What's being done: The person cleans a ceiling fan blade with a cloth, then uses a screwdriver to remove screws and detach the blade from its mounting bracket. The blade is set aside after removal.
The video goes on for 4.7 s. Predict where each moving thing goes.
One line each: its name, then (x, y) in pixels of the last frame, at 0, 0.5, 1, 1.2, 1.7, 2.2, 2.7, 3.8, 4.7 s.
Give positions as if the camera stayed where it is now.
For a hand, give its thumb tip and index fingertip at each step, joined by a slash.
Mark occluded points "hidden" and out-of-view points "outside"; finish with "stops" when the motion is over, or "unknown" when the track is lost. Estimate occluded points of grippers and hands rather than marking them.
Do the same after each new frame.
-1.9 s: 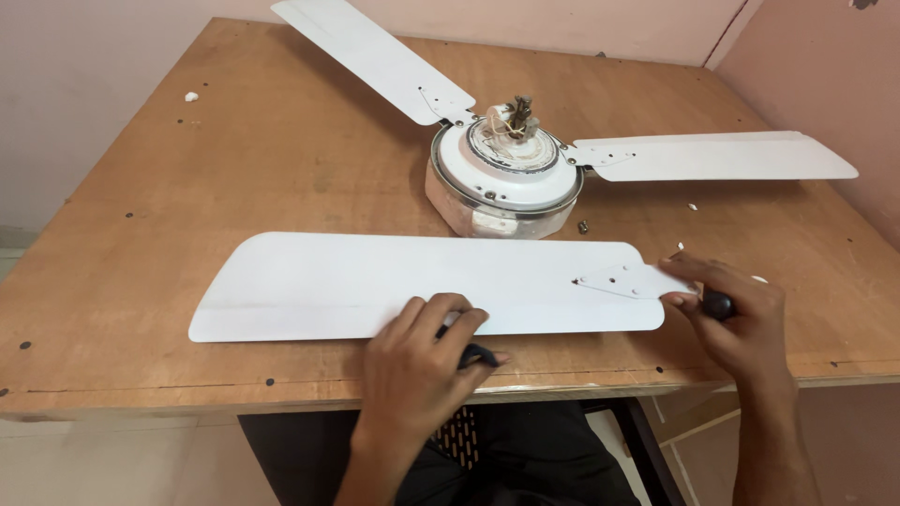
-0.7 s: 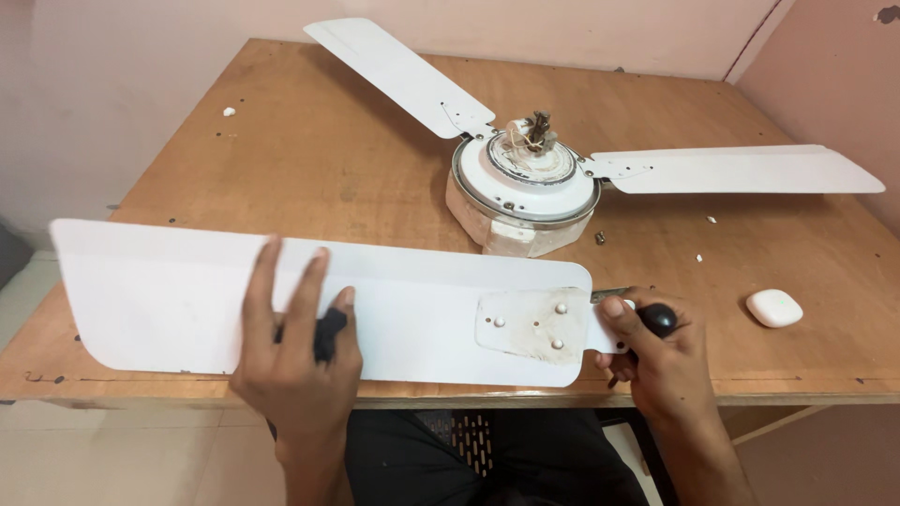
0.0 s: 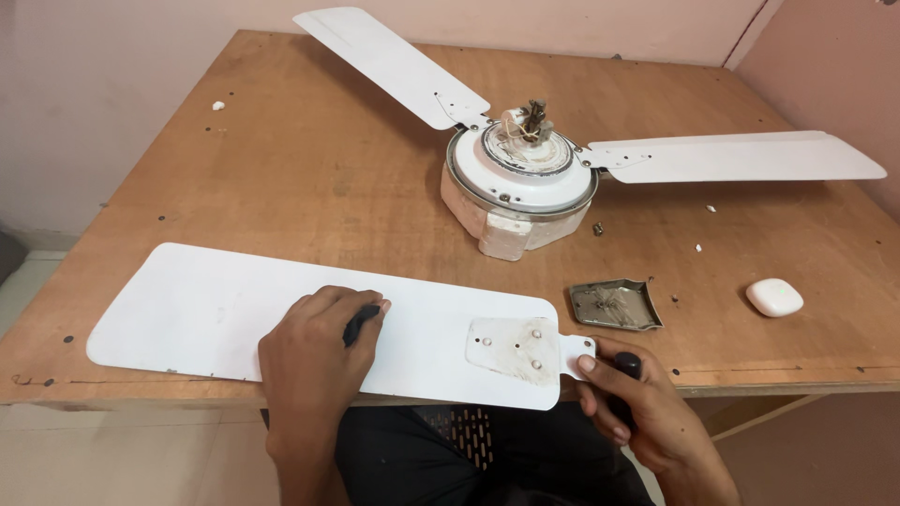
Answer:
detached white fan blade: (337, 323) (330, 326) (327, 325) (327, 326) (322, 325) (318, 318) stops
black-handled screwdriver: (622, 394) (621, 429) (621, 429) (620, 429) (618, 425) (747, 398) (711, 314) (699, 320) (673, 313)
small black cloth: (359, 322) (368, 325) (354, 337) (377, 344) (392, 370) (396, 370) (397, 365) stops
left hand: (380, 306)/(373, 304) (384, 311)/(380, 303) (381, 303)/(368, 308) (427, 346)/(393, 319) (436, 410)/(425, 321) (435, 391)/(419, 338) (434, 393)/(420, 333) (444, 374)/(416, 338) (437, 356)/(416, 340)
right hand: (584, 358)/(577, 368) (590, 387)/(557, 369) (589, 386)/(556, 365) (588, 385)/(556, 366) (593, 379)/(558, 363) (786, 351)/(735, 364) (754, 275)/(711, 306) (729, 293)/(708, 306) (687, 285)/(670, 301)

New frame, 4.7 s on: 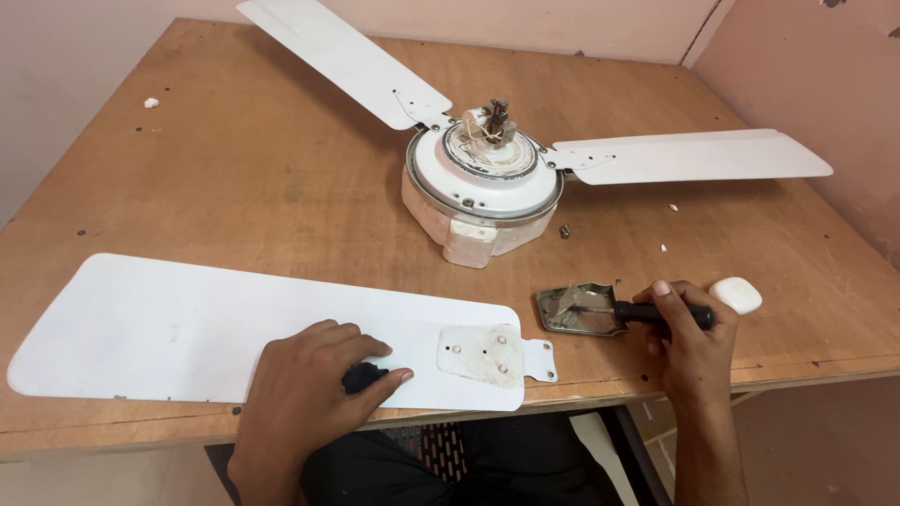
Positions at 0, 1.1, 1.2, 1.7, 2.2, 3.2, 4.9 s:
detached white fan blade: (274, 337) (275, 337) (278, 339) (277, 341) (277, 344) (279, 342) (290, 349)
left hand: (404, 372)/(381, 355) (400, 364)/(378, 348) (400, 363)/(380, 348) (398, 363)/(378, 346) (399, 360)/(377, 347) stops
right hand: (657, 285)/(641, 301) (674, 297)/(659, 306) (668, 296)/(654, 306) (660, 297)/(647, 304) (645, 304)/(642, 302) (639, 310)/(643, 297) outside

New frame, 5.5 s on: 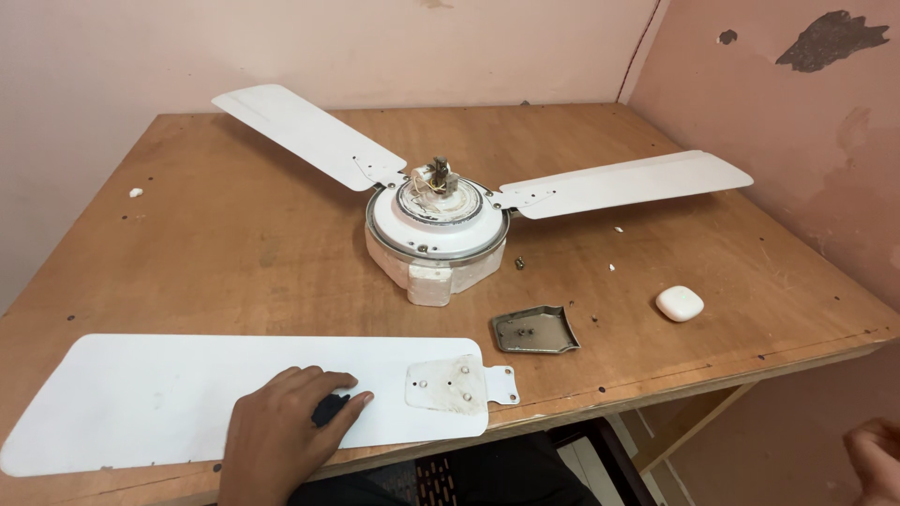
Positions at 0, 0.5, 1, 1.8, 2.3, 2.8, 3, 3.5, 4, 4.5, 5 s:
detached white fan blade: (256, 398) (253, 396) (262, 394) (253, 396) (255, 394) (280, 387) (272, 382) (283, 352) (364, 334) (383, 344) (386, 347)
black-handled screwdriver: hidden hidden (895, 407) (800, 365) (720, 330) (709, 324) (710, 325) (724, 340) (666, 336) (652, 326) (642, 326)
small black cloth: (328, 409) (327, 409) (324, 407) (325, 409) (279, 407) (294, 382) (302, 369) hidden hidden hidden hidden
left hand: (364, 393)/(347, 382) (364, 394)/(344, 384) (364, 389)/(343, 379) (359, 393)/(344, 382) (310, 388)/(306, 371) (304, 448)/(314, 332) (301, 443)/(318, 329) (306, 338)/(307, 342) (408, 370)/(391, 386) (435, 375)/(419, 384) (438, 396)/(417, 381)
right hand: outside (891, 398)/outside (892, 400)/outside (887, 387)/(867, 403) (727, 337)/(732, 315) (714, 324)/(690, 327) (710, 326)/(692, 329) (692, 344)/(673, 329) (629, 322)/(624, 338) (617, 324)/(614, 327) (608, 329)/(605, 327)

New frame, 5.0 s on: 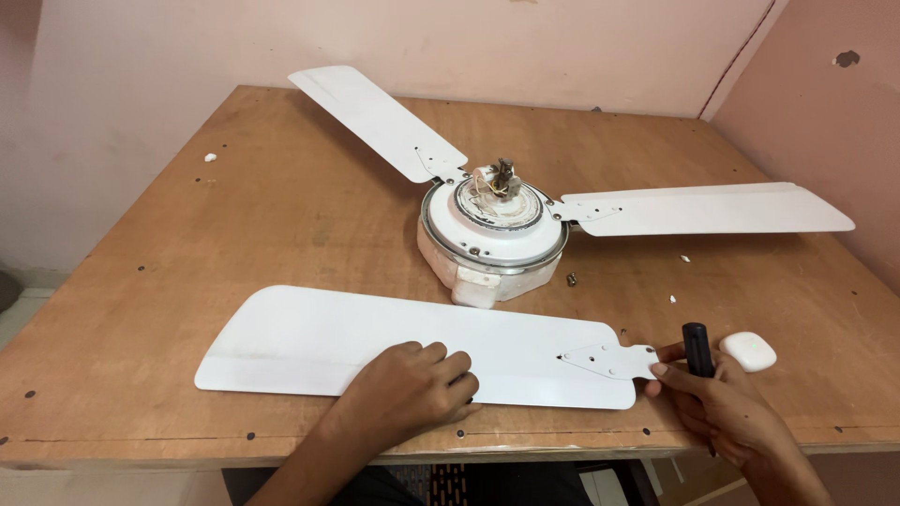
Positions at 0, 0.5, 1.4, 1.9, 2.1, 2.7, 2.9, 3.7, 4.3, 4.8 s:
detached white fan blade: (422, 349) (423, 354) (423, 355) (417, 364) (418, 363) (416, 363) (416, 363) (415, 365) (414, 366) (423, 378)
black-handled screwdriver: (700, 368) (703, 361) (662, 353) (665, 366) (664, 370) (669, 373) (668, 377) (671, 375) (668, 376) (686, 390)
small black cloth: hidden (438, 391) (402, 403) (403, 411) (404, 411) (406, 413) (406, 414) (406, 415) stops
left hand: (470, 410)/(450, 390) (468, 415)/(452, 369) (443, 427)/(428, 377) (438, 424)/(424, 384) (439, 424)/(424, 385) (441, 422)/(428, 385) (439, 423)/(427, 385) (440, 421)/(427, 386) (439, 424)/(427, 387) (442, 436)/(428, 389)
right hand: (660, 366)/(657, 362) (660, 362)/(672, 339) (624, 392)/(616, 306) (630, 405)/(626, 309) (629, 404)/(631, 308) (635, 408)/(636, 309) (637, 407)/(633, 311) (639, 408)/(640, 313) (636, 409)/(639, 315) (644, 419)/(646, 330)

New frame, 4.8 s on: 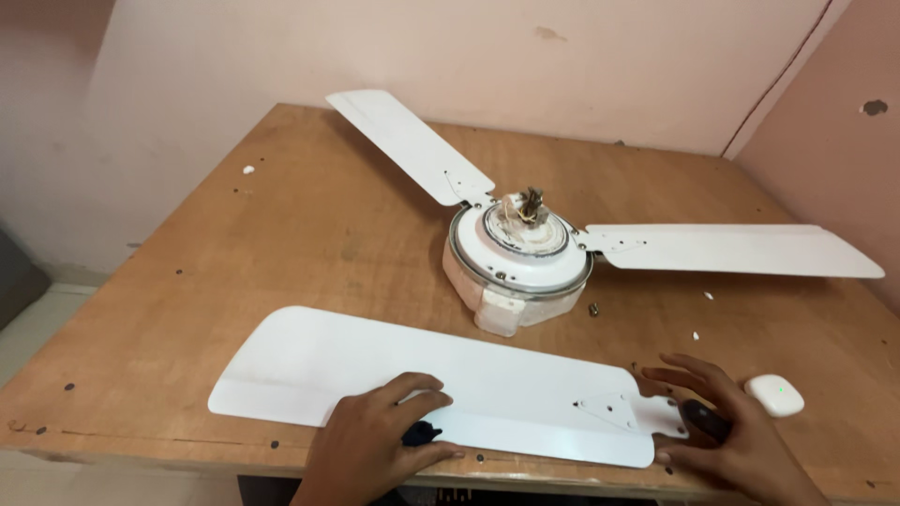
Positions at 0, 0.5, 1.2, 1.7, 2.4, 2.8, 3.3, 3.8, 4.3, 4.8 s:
detached white fan blade: (440, 389) (435, 382) (429, 381) (427, 391) (424, 402) (422, 379) stops
black-handled screwdriver: (706, 420) (821, 394) (709, 362) (647, 352) (659, 365) (637, 390) (621, 400) (625, 393) (630, 388) (733, 362)
small black cloth: (419, 433) (375, 427) hidden hidden hidden (224, 413) (241, 401) (232, 394) (229, 395) (224, 393)
left hand: (457, 450)/(444, 402) (425, 417)/(409, 398) (400, 398)/(386, 402) unknown
right hand: (661, 447)/(666, 355) (772, 405)/(735, 397) (700, 372)/(678, 350) (642, 362)/(632, 352) (626, 374)/(616, 369) (619, 400)/(604, 384) (615, 411)/(608, 393) (619, 405)/(610, 387) (607, 406)/(612, 388) (692, 370)/(673, 367)

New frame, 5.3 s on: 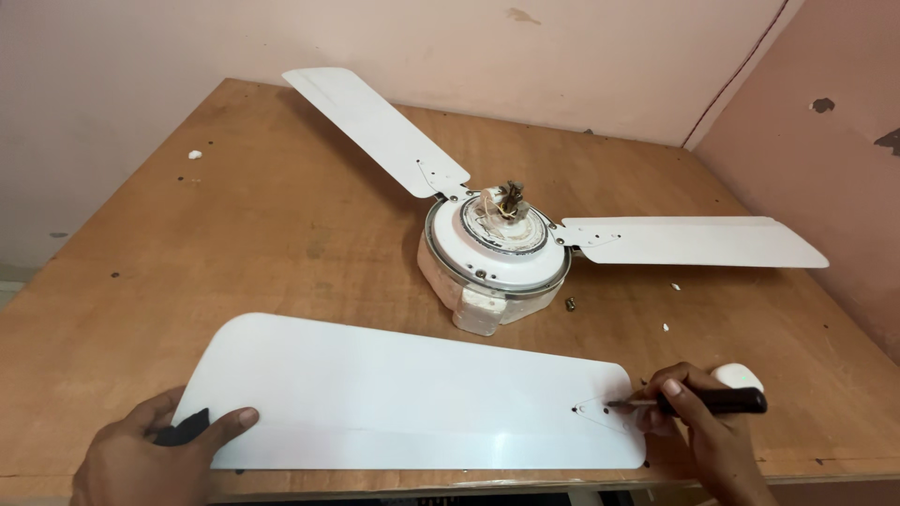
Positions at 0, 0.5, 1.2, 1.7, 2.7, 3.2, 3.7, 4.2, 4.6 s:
detached white fan blade: (419, 399) (422, 396) (424, 399) (419, 394) (412, 391) (409, 392) (411, 403) (409, 415) (409, 419)
black-handled screwdriver: (696, 402) (718, 406) (708, 412) (706, 408) (699, 404) (695, 400) (700, 390) stops
small black cloth: (183, 429) (172, 426) (178, 425) (175, 424) (161, 426) (156, 426) (134, 452) (123, 473) (120, 481)
left hand: (258, 417)/(177, 406) (251, 404)/(180, 411) (250, 404)/(181, 410) (245, 404)/(177, 407) (227, 401)/(169, 394) (222, 402)/(165, 395) (203, 417)/(158, 416) (188, 427)/(153, 438) (185, 430)/(140, 448)
right hand: (673, 381)/(658, 395) (720, 386)/(683, 390) (657, 434)/(666, 398) (655, 425)/(666, 393) (646, 424)/(659, 391) (649, 422)/(657, 388) (656, 418)/(664, 381) stops

